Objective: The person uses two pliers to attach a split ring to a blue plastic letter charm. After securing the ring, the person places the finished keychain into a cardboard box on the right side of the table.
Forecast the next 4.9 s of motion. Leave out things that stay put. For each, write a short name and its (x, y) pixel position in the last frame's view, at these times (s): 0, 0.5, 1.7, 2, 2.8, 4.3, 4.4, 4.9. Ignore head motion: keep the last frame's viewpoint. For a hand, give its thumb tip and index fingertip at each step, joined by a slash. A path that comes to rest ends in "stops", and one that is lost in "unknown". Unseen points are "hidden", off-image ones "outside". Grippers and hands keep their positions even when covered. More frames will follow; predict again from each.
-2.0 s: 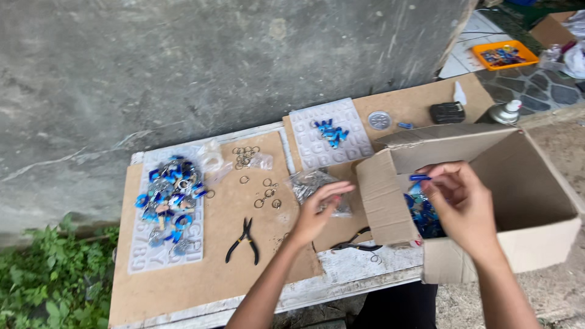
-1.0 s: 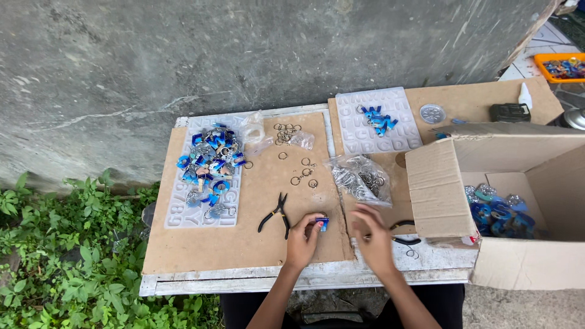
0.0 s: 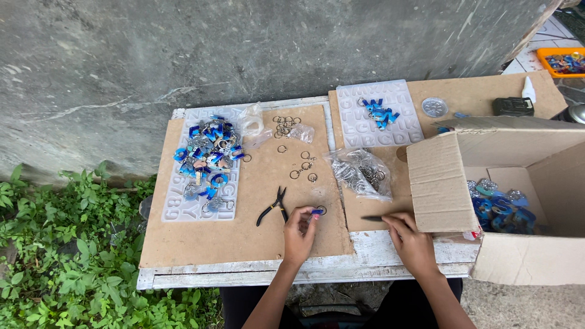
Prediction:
blue plastic letter charm: (316, 213) (314, 197) stops
black long-nose pliers: (382, 219) (381, 214) (374, 242) (376, 243) (376, 248) (381, 248) (378, 245) (357, 228)
metal split ring with chain: (322, 210) (320, 211) (320, 211) (320, 211) hidden (359, 157) (353, 161) (324, 205)
left hand: (316, 216)/(314, 209) (313, 202)/(315, 189) (310, 215)/(310, 213) (309, 211)/(311, 212) (309, 178)/(313, 165) (360, 159)/(360, 156) (350, 160)/(352, 159) (327, 206)/(322, 204)
right hand: (390, 226)/(385, 217) (393, 218)/(387, 213) (381, 245)/(378, 237) (383, 248)/(378, 239) (383, 250)/(375, 241) (375, 261)/(377, 243) (372, 262)/(375, 239) (350, 239)/(356, 221)

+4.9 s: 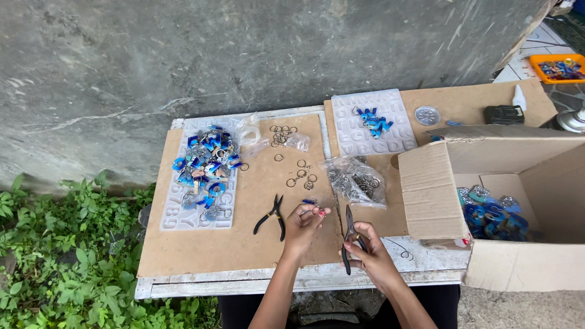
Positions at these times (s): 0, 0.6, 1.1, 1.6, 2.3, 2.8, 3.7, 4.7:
black long-nose pliers: (351, 234) (354, 222) (349, 202) (341, 205) stops
left hand: (322, 213)/(317, 211) (331, 225)/(323, 215) (314, 205)/(304, 203) (322, 207)/(311, 201) (318, 210)/(313, 204) (322, 212)/(316, 207) (325, 214)/(324, 210) (322, 214)/(320, 211)
right hand: (345, 245)/(351, 228) (339, 231)/(349, 226) (332, 208)/(332, 204) (324, 206)/(324, 203) (333, 211)/(330, 206) (326, 213)/(326, 209) stops

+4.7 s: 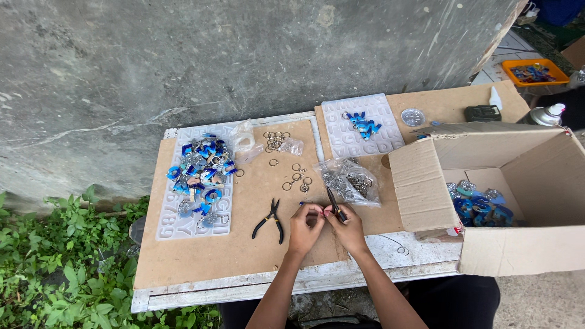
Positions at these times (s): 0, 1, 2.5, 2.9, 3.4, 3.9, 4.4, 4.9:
black long-nose pliers: (335, 208) (332, 207) (344, 200) (343, 201) (343, 216) (351, 212) (342, 213) (340, 211)
right hand: (324, 211)/(325, 209) (328, 211)/(329, 207) (344, 202)/(341, 196) (353, 201)/(340, 199) (353, 219)/(344, 213) (355, 216)/(350, 210) (344, 222)/(347, 226) (346, 223)/(349, 220)

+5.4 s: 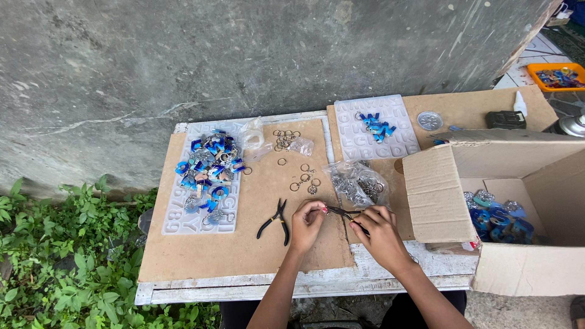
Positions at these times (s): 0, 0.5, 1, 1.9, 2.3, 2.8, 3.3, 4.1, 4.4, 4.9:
black pliers with yellow trim: (278, 216) (278, 216) (278, 216) (278, 216) (278, 216) (277, 219) (285, 205) (280, 211) (286, 217) (299, 216)
left hand: (324, 210)/(326, 206) (323, 212)/(326, 207) (332, 213)/(320, 197) (334, 217)/(323, 198) (306, 218)/(281, 199) (281, 231)/(274, 232) (275, 210)/(287, 211) (274, 215)/(276, 222) (285, 215)/(291, 221) (298, 222)/(291, 212)

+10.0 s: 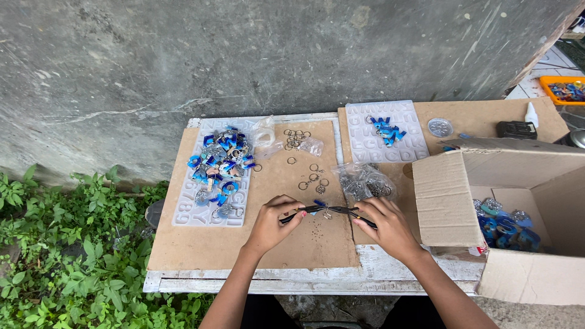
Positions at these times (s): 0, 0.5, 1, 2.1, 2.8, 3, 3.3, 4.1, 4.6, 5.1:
left hand: (303, 212)/(306, 207) (302, 214)/(305, 209) (301, 213)/(303, 207) (325, 214)/(320, 208) (320, 214)/(316, 207) (308, 211)/(310, 212) (297, 213)/(300, 209) (299, 216)/(303, 210) (300, 217)/(303, 209) (300, 220)/(306, 213)

